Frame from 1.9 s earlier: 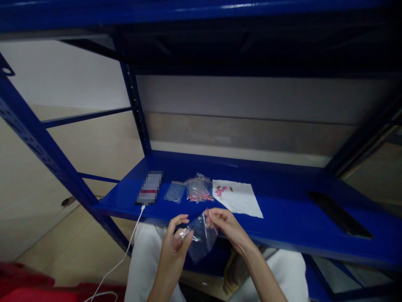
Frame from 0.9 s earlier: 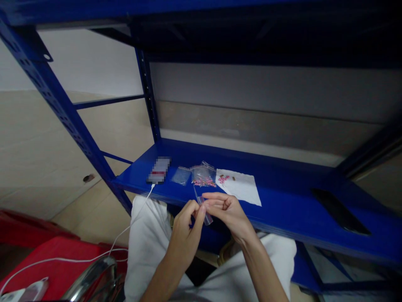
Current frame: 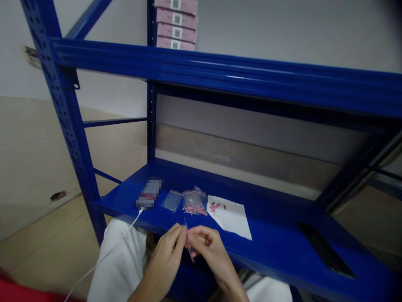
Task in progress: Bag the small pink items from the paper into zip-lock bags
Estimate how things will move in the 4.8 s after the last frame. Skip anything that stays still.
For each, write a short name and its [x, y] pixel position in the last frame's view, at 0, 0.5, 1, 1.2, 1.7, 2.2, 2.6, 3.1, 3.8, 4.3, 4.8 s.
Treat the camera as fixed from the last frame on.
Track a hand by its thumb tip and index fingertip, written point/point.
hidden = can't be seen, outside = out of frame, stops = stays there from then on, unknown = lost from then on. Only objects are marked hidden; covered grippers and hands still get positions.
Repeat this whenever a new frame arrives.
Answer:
clear zip-lock bag: [190, 242] [195, 225] [204, 216] [203, 217] [202, 218] [205, 215] [206, 217] [206, 227] [208, 207] stops
left hand: [184, 233]/[187, 232] [192, 223]/[194, 233] [201, 223]/[202, 230] [201, 222]/[201, 230] [196, 220]/[197, 227] [202, 217]/[201, 226] [197, 218]/[196, 227] [209, 224]/[209, 222] [213, 213]/[211, 195] stops
right hand: [188, 236]/[185, 236] [193, 223]/[191, 228] [203, 219]/[201, 224] [206, 217]/[203, 221] [205, 215]/[203, 219] [204, 216]/[207, 205] [206, 217]/[211, 213] [203, 229]/[200, 226] [223, 209]/[222, 206] [219, 208]/[218, 207] [214, 209]/[214, 210]

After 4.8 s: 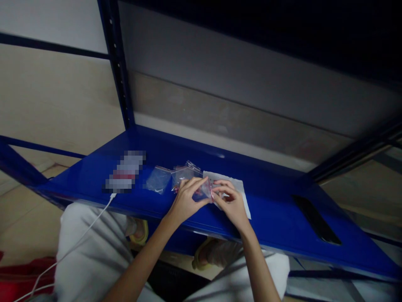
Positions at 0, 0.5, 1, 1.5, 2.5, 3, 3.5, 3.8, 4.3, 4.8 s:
clear zip-lock bag: [204, 191] [207, 198] [206, 194] [206, 194] [206, 194] [207, 193] [206, 196] [207, 198] [197, 185] [193, 193]
left hand: [211, 200]/[210, 178] [214, 207]/[214, 185] [212, 203]/[212, 182] [213, 204]/[212, 182] [211, 200]/[211, 182] [212, 201]/[211, 181] [208, 197]/[213, 182] [209, 199]/[215, 184] [197, 184]/[203, 177] [186, 177]/[200, 177]
right hand: [213, 193]/[212, 192] [216, 194]/[213, 192] [224, 183]/[221, 181] [219, 184]/[219, 182] [219, 188]/[214, 186] [217, 184]/[216, 183] [209, 196]/[207, 195] [206, 197]/[201, 197] [216, 182]/[213, 180] [217, 183]/[214, 181]

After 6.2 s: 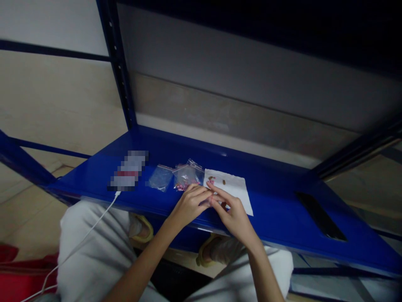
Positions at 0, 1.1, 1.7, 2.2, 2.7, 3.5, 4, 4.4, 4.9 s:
clear zip-lock bag: [209, 200] [200, 197] [202, 196] [203, 193] [200, 205] [200, 203] [201, 198] [201, 193] [201, 195]
small brown bead: [224, 181] [224, 181] [224, 181] [219, 180] [206, 187] hidden hidden hidden hidden
left hand: [214, 202]/[216, 196] [212, 199]/[213, 194] [210, 196]/[213, 191] [211, 196]/[212, 192] [210, 194]/[210, 199] [211, 198]/[208, 198] [199, 183]/[205, 199] [200, 182]/[202, 187] [196, 182]/[199, 182]
right hand: [212, 198]/[208, 183] [210, 194]/[209, 193] [227, 187]/[227, 183] [222, 181]/[221, 182] [211, 188]/[206, 189] [206, 192]/[203, 195] [205, 188]/[201, 184] [208, 187]/[206, 185] [207, 189]/[203, 183]

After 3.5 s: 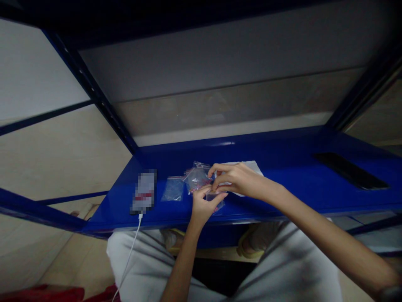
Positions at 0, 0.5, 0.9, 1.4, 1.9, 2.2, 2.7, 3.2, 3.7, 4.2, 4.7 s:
clear zip-lock bag: [216, 201] [214, 196] [214, 191] [214, 193] [219, 197] [220, 198] [219, 199] [222, 204] [221, 201] stops
left hand: [225, 192]/[222, 193] [208, 182]/[220, 195] [209, 182]/[213, 184] [205, 183]/[209, 182] [212, 186]/[214, 187] [214, 188]/[214, 192] [216, 187]/[213, 194] [216, 188]/[213, 198] [215, 185]/[215, 195] [211, 186]/[216, 191] [215, 186]/[217, 197]
right hand: [216, 189]/[215, 193] [215, 186]/[211, 183] [218, 183]/[216, 182] [217, 185]/[213, 180] [219, 184]/[217, 187] [220, 184]/[217, 186] [220, 185]/[218, 188] [222, 183]/[221, 189] [224, 180]/[225, 193] [224, 181]/[226, 193] [219, 186]/[220, 192]

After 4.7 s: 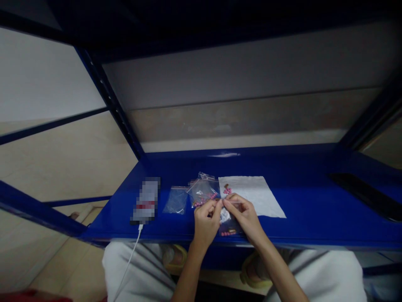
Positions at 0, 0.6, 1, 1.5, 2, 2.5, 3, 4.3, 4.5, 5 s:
clear zip-lock bag: [227, 219] [227, 216] [224, 206] [210, 195] [205, 190] stops
clear zip-lock bag: [177, 200] [177, 200] [177, 200] [178, 195] [175, 194] [208, 226] [224, 216] [231, 220] [233, 223] [229, 222]
left hand: [221, 202]/[223, 215] [218, 205]/[225, 204] [189, 208]/[189, 198] [184, 199]/[179, 191] [174, 200]/[176, 191] [200, 213]/[204, 230] [218, 200]/[218, 204] [231, 212]/[231, 224] [231, 213]/[230, 224] [227, 209]/[231, 221]
right hand: [225, 203]/[226, 208] [228, 201]/[230, 213] [224, 186]/[222, 194] [204, 181]/[210, 168] [205, 171]/[205, 165] [215, 213]/[208, 203] [231, 213]/[224, 209] [233, 218]/[231, 222] [231, 218]/[230, 222] [228, 220]/[228, 223]

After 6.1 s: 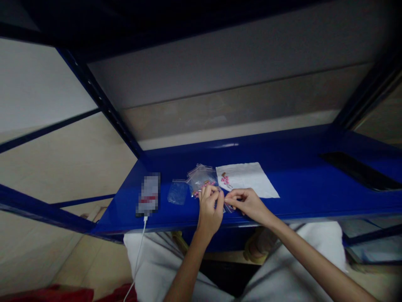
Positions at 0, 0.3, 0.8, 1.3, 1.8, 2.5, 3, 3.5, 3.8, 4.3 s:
clear zip-lock bag: [227, 204] [229, 205] [228, 202] [227, 198] [221, 199] [230, 197] [224, 181] [218, 184] [219, 183] [222, 183]
left hand: [221, 193]/[225, 201] [221, 193]/[226, 198] [222, 196]/[225, 198] [219, 196]/[222, 202] [218, 200]/[221, 209] [235, 207]/[232, 198] [222, 183]/[225, 180] [219, 181]/[217, 184] [219, 182]/[219, 183] [221, 182]/[222, 175]
right hand: [225, 200]/[224, 202] [226, 198]/[225, 201] [228, 200]/[227, 200] [230, 196]/[232, 199] [228, 200]/[222, 199] [228, 200]/[221, 200] [241, 177]/[236, 176] [228, 177]/[226, 176] [230, 169]/[228, 170] [223, 175]/[222, 178]

